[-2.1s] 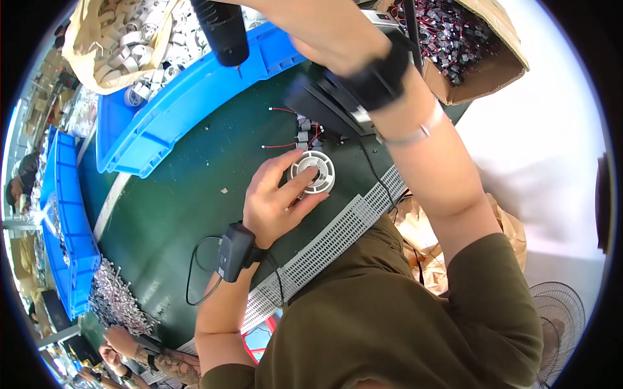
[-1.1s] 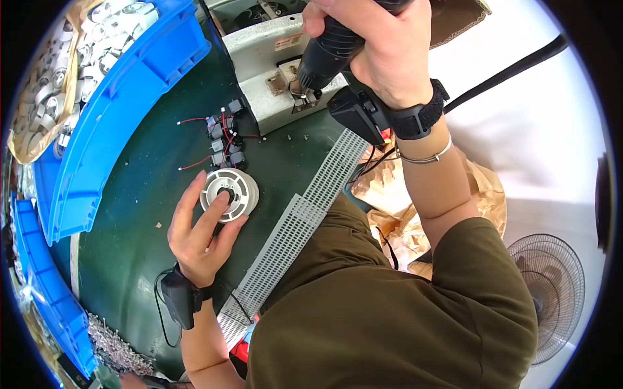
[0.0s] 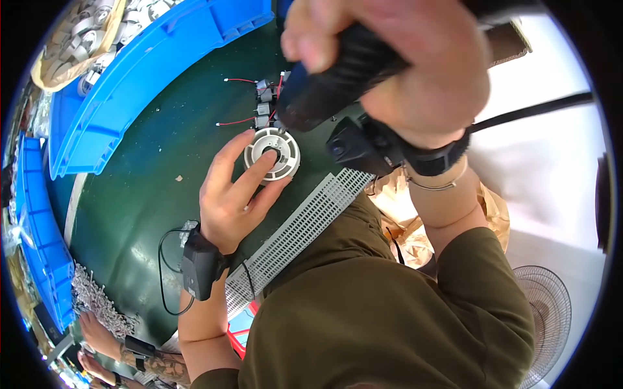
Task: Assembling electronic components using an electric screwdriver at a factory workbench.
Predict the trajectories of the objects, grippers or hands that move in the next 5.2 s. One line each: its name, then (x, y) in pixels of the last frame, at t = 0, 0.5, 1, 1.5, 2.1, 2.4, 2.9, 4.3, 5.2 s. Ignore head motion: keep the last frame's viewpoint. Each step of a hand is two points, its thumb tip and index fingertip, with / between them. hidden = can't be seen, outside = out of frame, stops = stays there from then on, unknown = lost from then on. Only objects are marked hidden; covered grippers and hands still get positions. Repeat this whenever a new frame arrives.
black electric screwdriver: (355, 63) (339, 51) (346, 30) (289, 36) (267, 0) (285, 8) (145, 10) stops
round white plastic housing: (272, 155) (272, 155) (264, 154) (218, 153) (87, 238) (87, 238) hidden hidden hidden
round white plastic housing: hidden hidden hidden hidden hidden hidden hidden (97, 50) (272, 159)
bunch of small wired motors: (268, 102) (268, 102) (268, 102) (268, 102) (270, 94) (223, 123) (177, 146) stops
small motor with red wire: hidden hidden hidden hidden hidden hidden hidden (279, 88) (277, 153)
left hand: (277, 177)/(271, 155) (285, 176)/(276, 154) (288, 180)/(277, 156) (232, 166)/(211, 147) (271, 112)/(259, 85) (219, 109)/(219, 98) (118, 103)/(138, 109) (106, 64)/(102, 38) (290, 176)/(259, 125)
right hand: outside (241, 42)/outside (237, 76)/(229, 14) outside outside outside (192, 69)/(186, 37) (278, 112)/(273, 72) (284, 161)/(276, 143)

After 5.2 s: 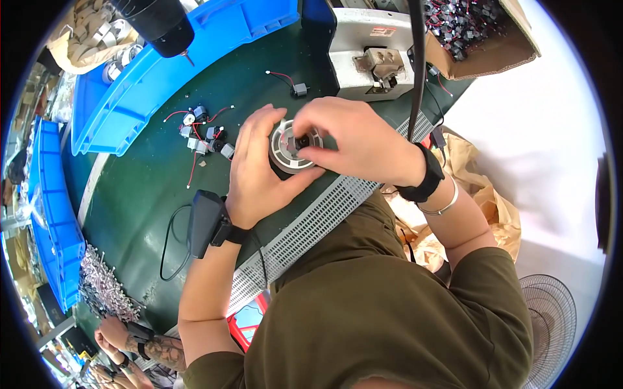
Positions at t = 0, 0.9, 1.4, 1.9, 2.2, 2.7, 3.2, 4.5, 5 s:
black electric screwdriver: (156, 18) (412, 30) (421, 48) (460, 64) (385, 64) (396, 56) (387, 50) hidden outside
round white plastic housing: (296, 147) (296, 144) (296, 144) (296, 144) (296, 144) (296, 144) (296, 144) (152, 149) (121, 197)
left hand: (311, 166)/(285, 116) (292, 171)/(289, 142) (290, 174)/(290, 142) (298, 169)/(295, 144) (303, 167)/(296, 142) (305, 168)/(298, 143) (306, 166)/(300, 141) (161, 160)/(146, 148) (102, 83)/(95, 77)
right hand: (306, 150)/(300, 132) outside (420, 8)/outside (485, 26)/outside outside (291, 58)/(286, 5) (261, 74)/(268, 48) outside (303, 99)/(293, 90)

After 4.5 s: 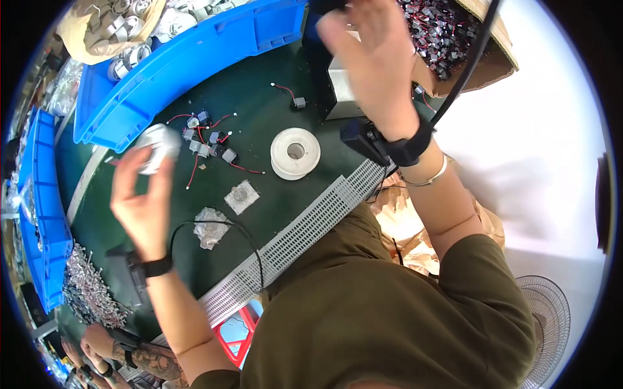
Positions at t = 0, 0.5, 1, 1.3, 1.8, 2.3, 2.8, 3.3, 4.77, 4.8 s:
black electric screwdriver: hidden outside outside outside outside outside (179, 20) (421, 66) (388, 80) (388, 77)
round white plastic housing: (157, 148) (119, 194) (119, 194) (119, 194) (119, 194) hidden hidden hidden hidden hidden
round white plastic housing: hidden hidden hidden (243, 169) (299, 156) (292, 156) (298, 150) stops
small motor with red wire: (299, 102) (307, 109) (318, 118) (329, 107) (301, 144) (290, 154) (297, 149) stops
left hand: (162, 162)/(149, 148) (114, 76)/(106, 69) (121, 27)/(118, 11) (226, 165)/(234, 140) (306, 176)/(297, 126) (308, 176)/(290, 123) (301, 189)/(296, 157) (289, 180)/(288, 154) (299, 173)/(297, 153) (298, 173)/(296, 153)
right hand: (324, 20)/outside (299, 113)/(290, 105) (312, 132)/(310, 115) (324, 112)/(326, 94) (316, 150)/(301, 131) (298, 160)/(295, 147) unknown

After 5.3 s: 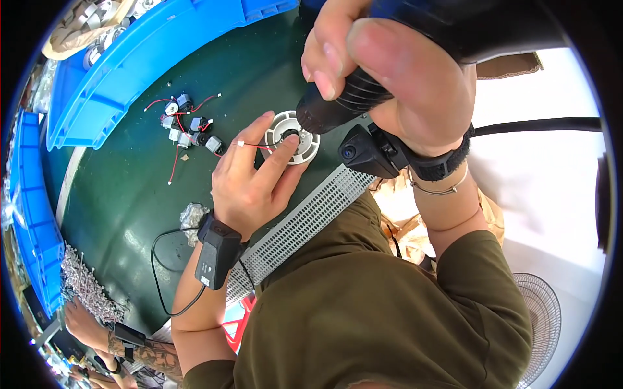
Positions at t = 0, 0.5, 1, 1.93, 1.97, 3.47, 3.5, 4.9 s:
black electric screwdriver: (414, 56) (420, 38) (343, 3) hidden hidden hidden hidden (436, 43)
round white plastic housing: (292, 137) (293, 138) (88, 174) (103, 189) (103, 189) (103, 189) (103, 189) hidden
small motor with red wire: hidden hidden hidden (257, 82) (266, 76) (294, 141) (293, 140) (287, 138)
left hand: (297, 161)/(293, 139) (300, 165)/(296, 140) (107, 169)/(92, 159) (199, 72)/(201, 57) (156, 37)/(161, 26) (305, 167)/(286, 107) (306, 167)/(287, 106) (284, 166)/(279, 140)
right hand: (320, 19)/outside (300, 66)/outside outside (258, 103)/(251, 76) (264, 100)/(259, 74) (302, 145)/(286, 130) (302, 145)/(287, 131) outside

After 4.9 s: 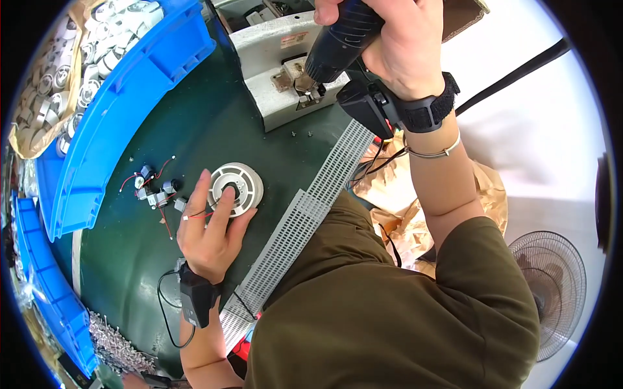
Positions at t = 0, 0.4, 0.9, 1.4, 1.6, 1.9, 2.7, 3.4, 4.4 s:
black electric screwdriver: (346, 34) (334, 42) (357, 40) (387, 33) (382, 32) (396, 29) (360, 37) (381, 37) (388, 37)
right hand: outside outside outside (331, 13)/outside (369, 44)/outside outside outside (332, 2)/outside (399, 15)/outside

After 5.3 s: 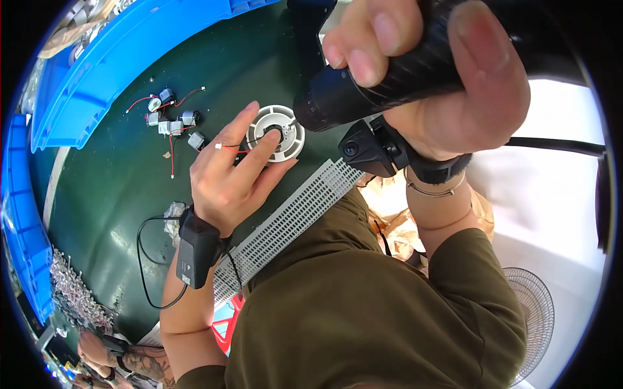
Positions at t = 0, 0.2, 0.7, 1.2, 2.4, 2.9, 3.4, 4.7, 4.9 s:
black electric screwdriver: (428, 63) (420, 55) (416, 55) (402, 56) (470, 62) (461, 63) (421, 47) (404, 22) (410, 18)
left hand: (281, 160)/(273, 136) (282, 160)/(273, 136) (283, 160)/(273, 135) (283, 160)/(273, 135) (274, 146)/(268, 134) (271, 146)/(269, 127) (291, 163)/(268, 118) (287, 160)/(278, 135) (287, 163)/(277, 137)
right hand: (469, 4)/outside outside outside (437, 37)/(360, 32) unknown

